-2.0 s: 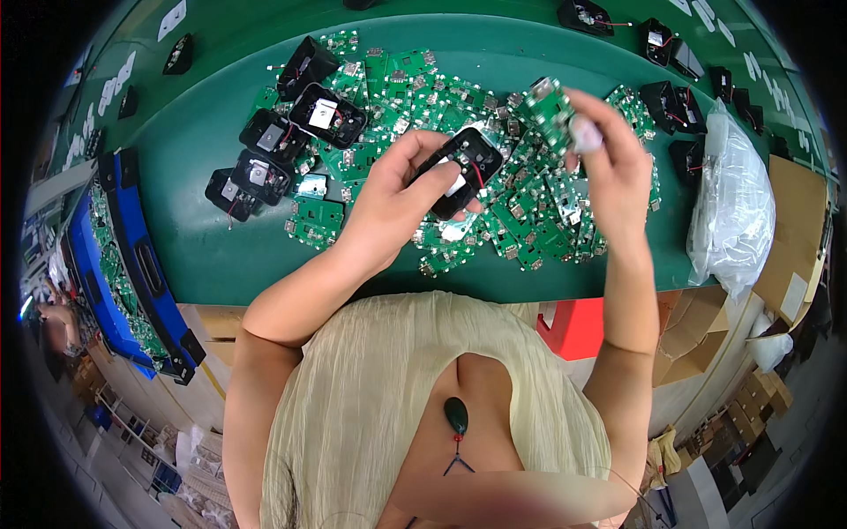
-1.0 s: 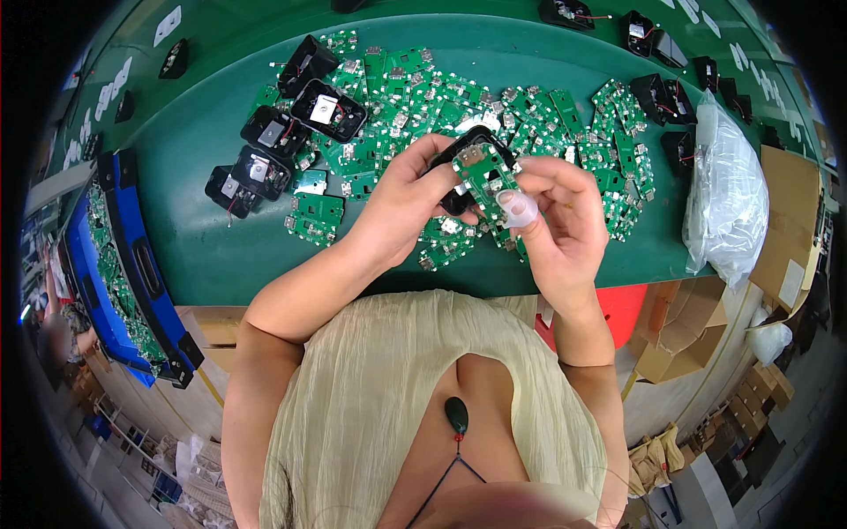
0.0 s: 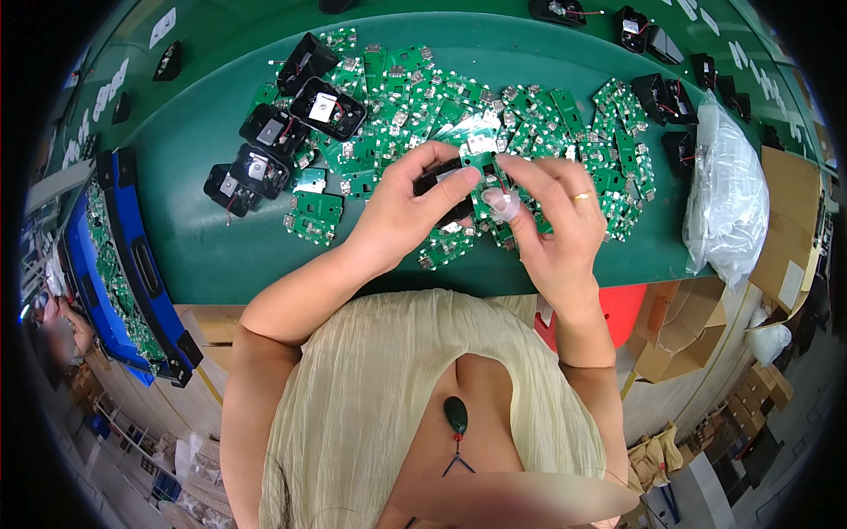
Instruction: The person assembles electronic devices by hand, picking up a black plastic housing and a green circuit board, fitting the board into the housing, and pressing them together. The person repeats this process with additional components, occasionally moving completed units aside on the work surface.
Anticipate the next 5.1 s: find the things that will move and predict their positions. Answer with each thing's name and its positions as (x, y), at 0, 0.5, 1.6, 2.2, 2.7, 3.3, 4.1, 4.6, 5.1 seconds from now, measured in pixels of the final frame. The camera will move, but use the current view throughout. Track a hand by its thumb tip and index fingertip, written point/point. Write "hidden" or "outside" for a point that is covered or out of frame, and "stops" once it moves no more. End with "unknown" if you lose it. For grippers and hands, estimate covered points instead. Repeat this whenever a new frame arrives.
black plastic housing: (450, 189) (449, 186) (449, 169) (454, 173) (456, 176) (457, 180) stops
green circuit board: (483, 161) (489, 190) (485, 192) (477, 166) (484, 170) (488, 167) stops
left hand: (475, 175)/(471, 161) (473, 176)/(485, 156) (479, 163)/(479, 162) (469, 179)/(468, 126) (466, 189)/(481, 140) (466, 185)/(491, 137) (479, 194)/(490, 146) (480, 193)/(493, 141) (473, 189)/(490, 137)
right hand: (510, 188)/(505, 164) (505, 184)/(503, 163) (499, 182)/(506, 166) (505, 189)/(513, 172) (517, 210)/(511, 184) (519, 208)/(516, 186) (515, 210)/(514, 189) (511, 199)/(517, 185) (505, 198)/(508, 178)

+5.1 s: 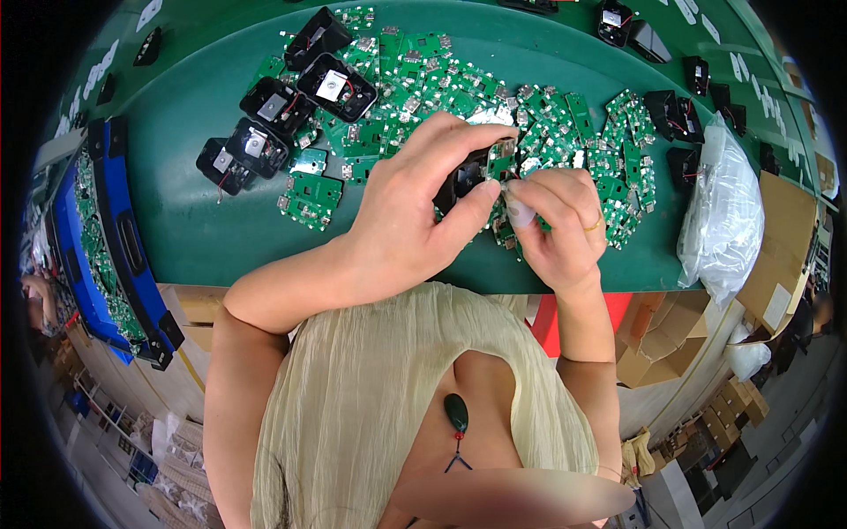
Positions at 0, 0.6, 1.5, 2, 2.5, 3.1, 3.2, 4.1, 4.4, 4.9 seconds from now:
black plastic housing: (471, 177) (490, 178) (477, 162) (487, 182) (489, 163) (469, 177) (476, 165) outside outside outside
green circuit board: (502, 163) (514, 171) (466, 210) (522, 174) (500, 166) (478, 179) (486, 170) outside outside outside
black plastic housing: (528, 4) (528, 4) (528, 4) (528, 4) (528, 4) (528, 4) (528, 4) outside (491, 14) (444, 141)
left hand: (483, 185)/(507, 134) (497, 191)/(520, 137) (477, 173)/(484, 140) (474, 169)/(492, 130) (477, 183)/(482, 124) (475, 175)/(481, 116) (473, 168)/(485, 109) outside outside/(491, 19) (412, 132)/(440, 115)
right hand: (512, 196)/(520, 178) (511, 188)/(532, 144) (497, 222)/(480, 206) (528, 179)/(543, 167) (502, 183)/(512, 178) (471, 195)/(491, 122) (473, 188)/(494, 117) (486, 6)/outside (501, 49)/outside (569, 117)/(584, 94)

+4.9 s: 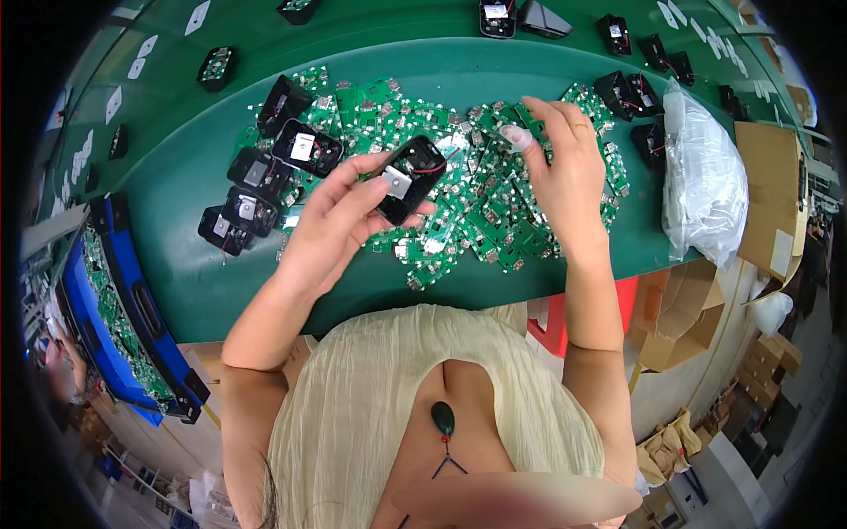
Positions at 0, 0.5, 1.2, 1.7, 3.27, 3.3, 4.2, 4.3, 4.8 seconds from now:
black plastic housing: (408, 179) (421, 188) (424, 182) (424, 186) (422, 191) (417, 194) (418, 206) (418, 209) (420, 215)
green circuit board: hidden (519, 133) (481, 165) (467, 169) (449, 174) (447, 174) (448, 188) stops
left hand: (379, 176)/(403, 154) (404, 190)/(413, 168) (414, 178)/(414, 163) (416, 181)/(414, 164) (442, 197)/(444, 186) (441, 196)/(442, 186) (437, 212)/(440, 157) (436, 214)/(440, 161) (438, 213)/(447, 161)
right hand: (523, 126)/(532, 102) (523, 139)/(525, 122) (499, 172)/(502, 143) (485, 166)/(494, 140) (476, 206)/(472, 189) (472, 206)/(470, 189) (474, 214)/(476, 200) (475, 217)/(475, 201) (480, 221)/(473, 200)

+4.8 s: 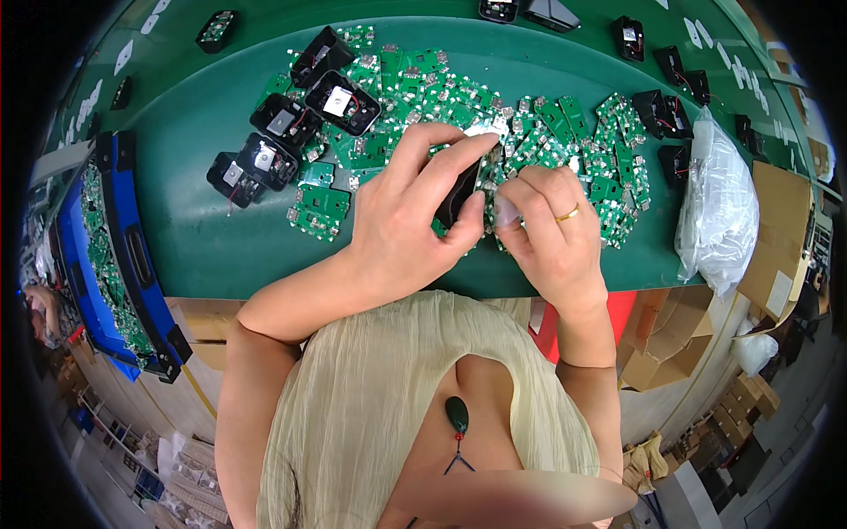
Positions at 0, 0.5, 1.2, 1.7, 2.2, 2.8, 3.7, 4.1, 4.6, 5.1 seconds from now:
black plastic housing: (458, 188) (453, 176) (459, 169) (462, 165) (476, 181) (483, 166) (481, 171) (457, 168) (404, 12) outside
green circuit board: (491, 169) (485, 161) (489, 158) (452, 201) (499, 181) (493, 166) (493, 171) (457, 167) (402, 12) outside
black plastic housing: (551, 13) (551, 13) (551, 13) (551, 13) (551, 13) (551, 13) (551, 13) (551, 13) (551, 13) outside
left hand: (471, 191)/(493, 139) (469, 180)/(482, 124) (480, 191)/(475, 121) (472, 176)/(475, 146) (459, 174)/(473, 139) (463, 179)/(470, 137) (462, 190)/(466, 137) (455, 165)/(459, 121) outside outside
right hand: (510, 207)/(510, 184) (498, 204)/(503, 179) (508, 170)/(522, 142) (472, 227)/(481, 197) (498, 188)/(512, 179) (496, 183)/(504, 176) (498, 191)/(502, 177) (464, 201)/(481, 137) (461, 59)/(485, 10) (499, 14)/outside

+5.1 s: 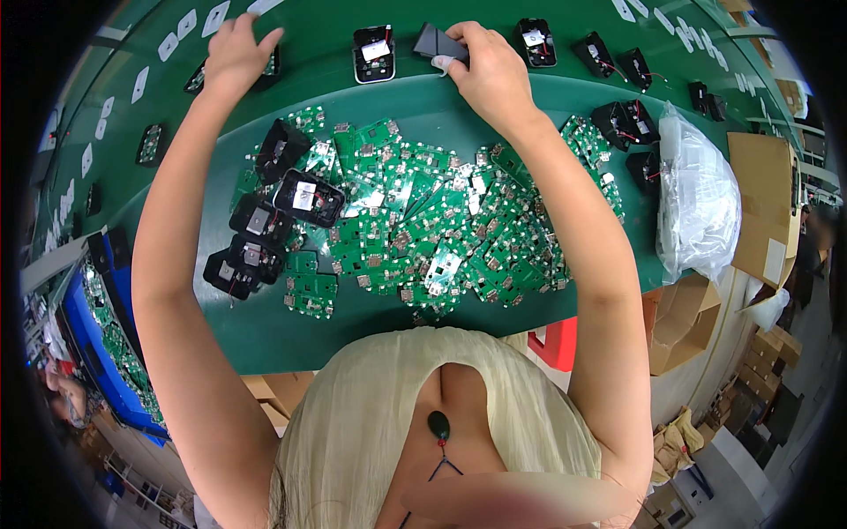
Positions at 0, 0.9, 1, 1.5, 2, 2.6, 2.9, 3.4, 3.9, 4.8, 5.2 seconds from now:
black plastic housing: (269, 60) (223, 82) stops
green circuit board: (270, 61) (221, 79) stops
black plastic housing: (375, 54) (341, 117) (375, 164) (439, 237) (417, 245) (436, 229) (429, 229) (427, 228) (445, 289) (428, 224) (425, 225)
black plastic housing: (442, 45) (669, 92) (672, 95) (664, 110) stops
green circuit board: hidden hidden hidden hidden hidden (544, 161) (475, 234) (476, 217) (482, 256) (457, 251) (444, 245)
left hand: (274, 29)/(250, 12) (333, 108)/(342, 86) (367, 163)/(380, 130) (445, 248)/(448, 208) (415, 259)/(412, 216) (428, 218)/(435, 202) (433, 215)/(441, 197) (425, 221)/(437, 196) (448, 296)/(467, 276) (430, 217)/(441, 197) (428, 221)/(437, 197)
right hand: (443, 58)/(456, 33) (677, 94)/(681, 90) (678, 86)/(681, 78) (442, 273)/(443, 245) (538, 173)/(551, 149) (555, 181)/(556, 170) (501, 270)/(503, 238) (503, 239)/(511, 214) (495, 235)/(501, 199) (489, 266)/(503, 237) (471, 258)/(487, 232)

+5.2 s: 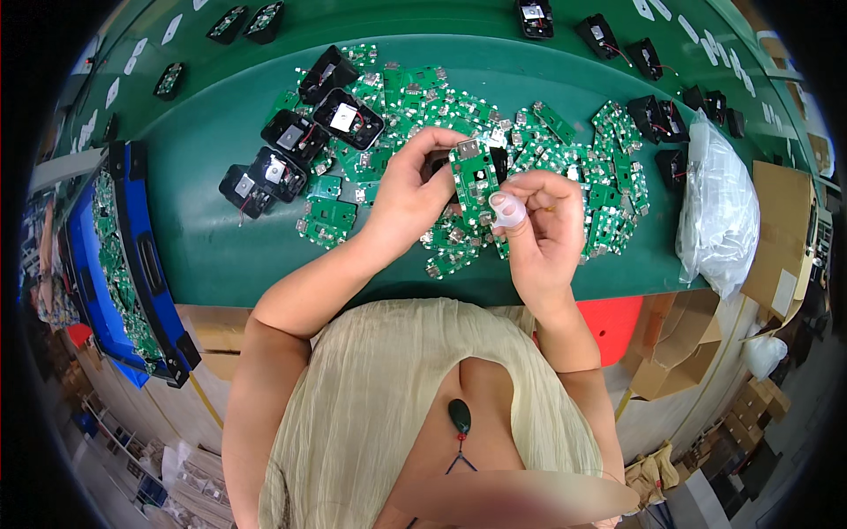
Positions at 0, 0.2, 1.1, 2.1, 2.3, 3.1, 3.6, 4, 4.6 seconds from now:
black plastic housing: (457, 169) (455, 169) (452, 187) (449, 190) (456, 189) (459, 198) stops
green circuit board: (475, 181) (480, 178) (487, 172) (492, 183) (492, 195) (492, 178) stops
left hand: (459, 166)/(472, 145) (462, 167)/(473, 145) (475, 184)/(476, 157) (488, 189)/(485, 183) (489, 196)/(493, 176) (473, 195)/(491, 148) (476, 192)/(496, 151) (479, 193)/(502, 155) (483, 196)/(495, 152)
right hand: (501, 198)/(520, 177) (503, 196)/(521, 175) (490, 198)/(496, 182) (497, 202)/(505, 186) (506, 198)/(514, 184) stops

